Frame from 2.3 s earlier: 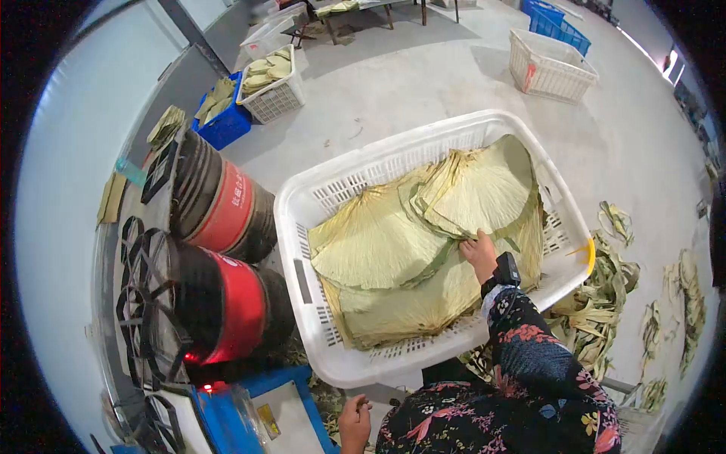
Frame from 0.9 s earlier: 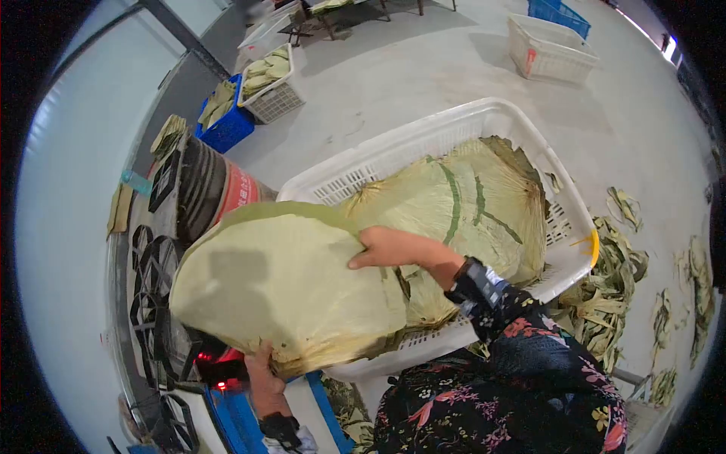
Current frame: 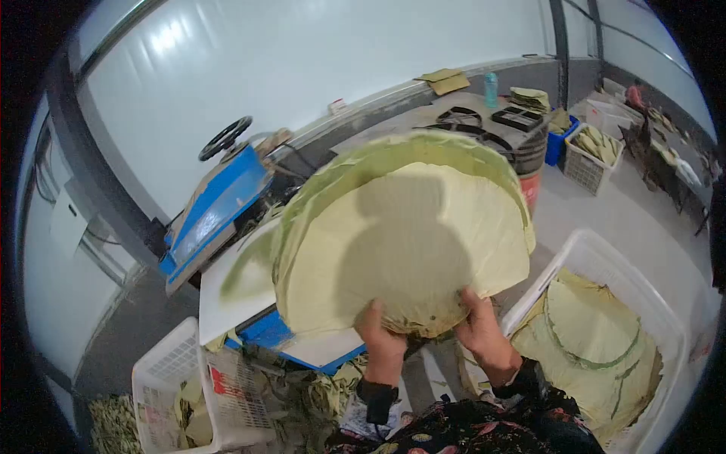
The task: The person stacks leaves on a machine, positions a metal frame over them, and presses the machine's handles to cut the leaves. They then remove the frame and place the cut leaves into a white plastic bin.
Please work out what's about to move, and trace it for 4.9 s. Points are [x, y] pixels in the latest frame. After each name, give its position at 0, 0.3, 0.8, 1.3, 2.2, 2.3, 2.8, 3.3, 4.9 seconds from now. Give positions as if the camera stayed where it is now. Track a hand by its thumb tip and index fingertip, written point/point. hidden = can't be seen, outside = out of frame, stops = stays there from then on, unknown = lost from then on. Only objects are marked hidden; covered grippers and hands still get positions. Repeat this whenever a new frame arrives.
smaller stack of folded lotus leaves: [403, 236] [334, 275] [260, 263] [255, 245] [253, 252] [255, 252] [265, 245] [273, 242] [280, 246]
medium arched metal cutting frame: hidden [287, 196] [287, 196] [287, 196] [287, 196] [287, 196] [301, 183] [320, 180] [371, 143]
left hand: [373, 305]/[375, 287] [305, 336]/[309, 320] [235, 349]/[229, 340] [230, 308]/[224, 305] [274, 279]/[269, 267] [275, 278]/[270, 269] [279, 279]/[277, 268] [280, 274]/[275, 264] [280, 283]/[274, 269]
right hand: [461, 293]/[456, 265] [386, 304]/[389, 283] [298, 275]/[303, 261] [286, 252]/[287, 246] [274, 260]/[279, 259] [276, 261]/[281, 261] [339, 206]/[342, 194] [341, 197]/[343, 194] [435, 149]/[446, 151]

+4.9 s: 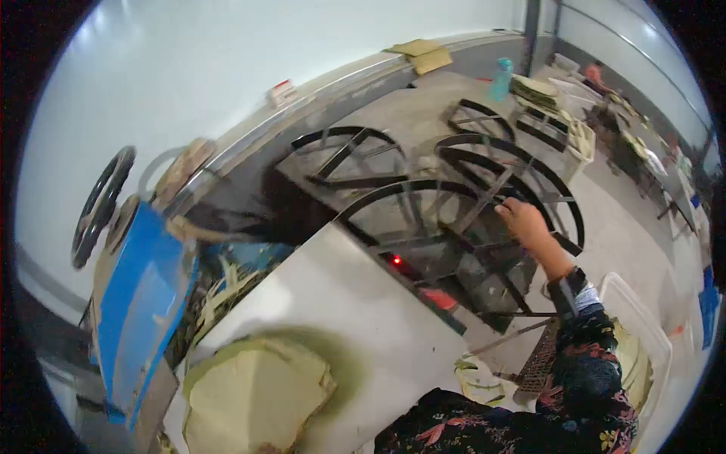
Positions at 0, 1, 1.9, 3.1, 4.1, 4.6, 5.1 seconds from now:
smaller stack of folded lotus leaves: [255, 397] [249, 411] [253, 416] [259, 404] stops
small fan-shaped metal cutting frame: [488, 195] [225, 427] [231, 422] [235, 415] stops
blue press swing arm with handles: [138, 306] [138, 306] [138, 306] [138, 306] [148, 374] [174, 380] [184, 422]
left hand: outside/[272, 443] outside/[280, 453] outside outside outside/[115, 452] unknown
right hand: [497, 208]/[505, 206] [234, 422]/[238, 410] [238, 417]/[241, 405] outside/[243, 452] outside unknown

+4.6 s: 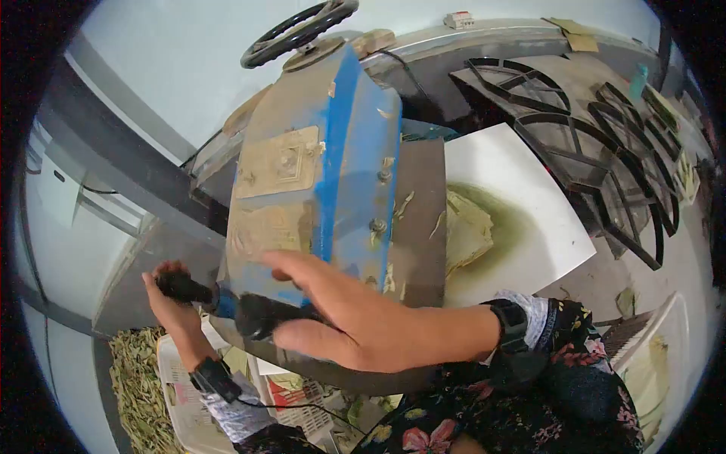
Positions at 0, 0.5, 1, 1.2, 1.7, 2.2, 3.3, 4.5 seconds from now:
smaller stack of folded lotus leaves: [465, 230] [465, 230] [465, 230] [465, 230] [465, 230] [387, 257] [388, 283] [253, 423]
small fan-shaped metal cutting frame: [371, 252] [371, 252] [371, 252] [371, 252] [371, 252] [371, 252] [391, 267] [462, 209]
blue press swing arm with handles: [318, 199] [348, 209] [354, 211] [353, 214] [313, 209] [264, 183] stops
left hand: [146, 275]/[164, 262] [183, 296]/[194, 283] [210, 304]/[217, 292] [211, 308]/[217, 295] [162, 288]/[153, 278] [358, 315]/[312, 272] [390, 399]/[390, 380] [261, 440]/[255, 436]
right hand: [282, 339]/[271, 252] [365, 288]/[359, 307] [401, 284]/[387, 301] [406, 284]/[390, 298] [406, 293]/[410, 232] [458, 206]/[475, 195] [383, 282]/[376, 268] [470, 298]/[473, 271]

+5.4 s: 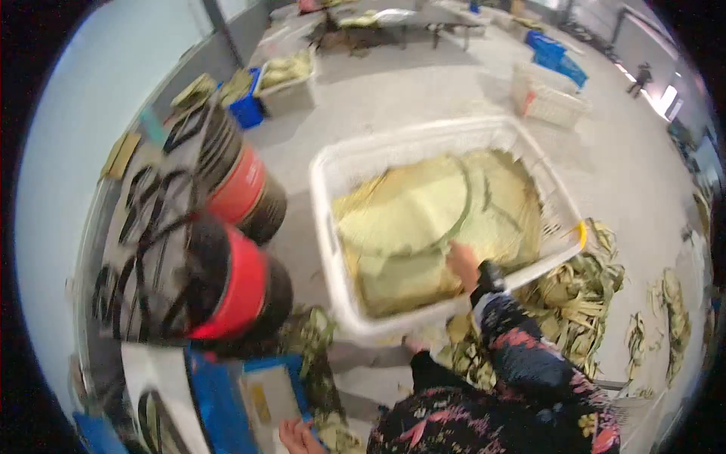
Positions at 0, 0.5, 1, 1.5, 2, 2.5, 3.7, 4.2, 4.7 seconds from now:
larger stack of folded lotus leaves: [403, 212] [402, 192] [402, 162] [265, 381] hidden hidden hidden hidden [130, 447]
small fan-shaped metal cutting frame: [159, 422] [159, 422] [159, 422] [159, 422] hidden hidden hidden hidden [118, 212]

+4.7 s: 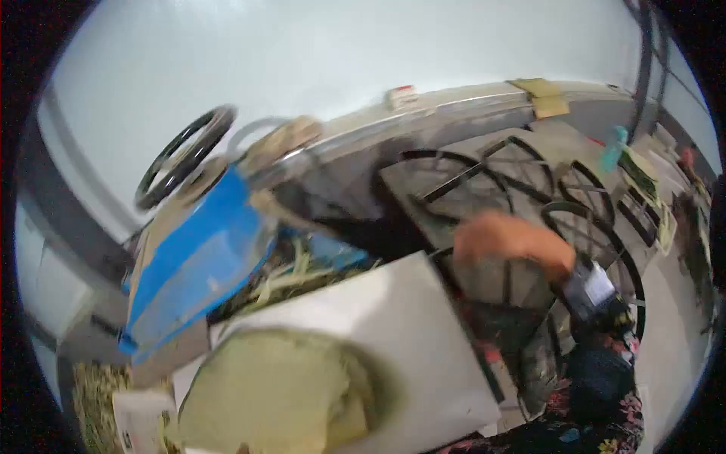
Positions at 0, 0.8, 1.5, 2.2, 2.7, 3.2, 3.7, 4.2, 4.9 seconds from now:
larger stack of folded lotus leaves: [278, 392] [270, 429] [270, 401] [263, 410] [275, 411] [260, 416] [273, 410] [305, 396] [280, 403]
large semicircular metal cutting frame: [598, 250] [598, 250] [598, 250] [598, 250] [598, 250] [598, 250] [598, 250] [600, 267] [546, 314]
left hand: outside/[242, 447] [211, 453]/[220, 440] [224, 450]/[208, 431] outside/[199, 441] [206, 430]/[186, 416] outside outside stops
right hand: [469, 255]/[463, 258] [332, 449]/[349, 418] [365, 447]/[368, 400] [354, 444]/[354, 414] [309, 441]/[316, 427] [308, 450]/[313, 440] [321, 420]/[318, 393] [600, 286]/[611, 275] [585, 311]/[584, 299]

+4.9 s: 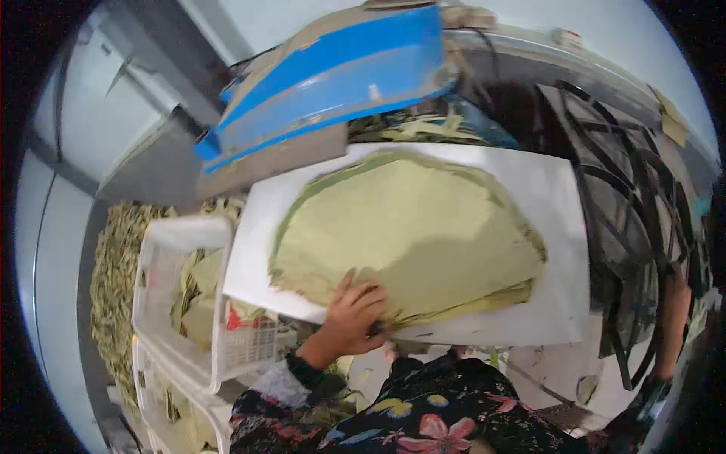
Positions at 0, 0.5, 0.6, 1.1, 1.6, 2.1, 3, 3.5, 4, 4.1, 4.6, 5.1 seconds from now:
larger stack of folded lotus leaves: [406, 238] [354, 237] [348, 237] [400, 242] [418, 245] [411, 240] [342, 265] [340, 269] [339, 273] [336, 274] [341, 270] [350, 260]
large semicircular metal cutting frame: [641, 267] [302, 250] [295, 247] [363, 236] [435, 240] [409, 230] [280, 289] [280, 302] [286, 301] [284, 303] [283, 303] [286, 285]
left hand: [385, 330]/[382, 305] [385, 337]/[383, 312] [385, 336]/[382, 312] [388, 334]/[388, 301] [387, 334]/[388, 309] [387, 333]/[382, 312] [367, 358]/[371, 347] [356, 341]/[360, 323] [352, 330]/[366, 327] [351, 327]/[364, 327] [354, 313]/[371, 315] [367, 305]/[377, 314]
right hand: [671, 275]/[670, 268] [406, 289]/[393, 275] [394, 284]/[380, 269] [398, 283]/[388, 272] [395, 273]/[392, 266] [397, 286]/[389, 275] [368, 331]/[372, 311] [379, 322]/[371, 298] [380, 300]/[381, 280] [376, 299]/[377, 278] [375, 295]/[380, 279] [372, 285]/[375, 270]

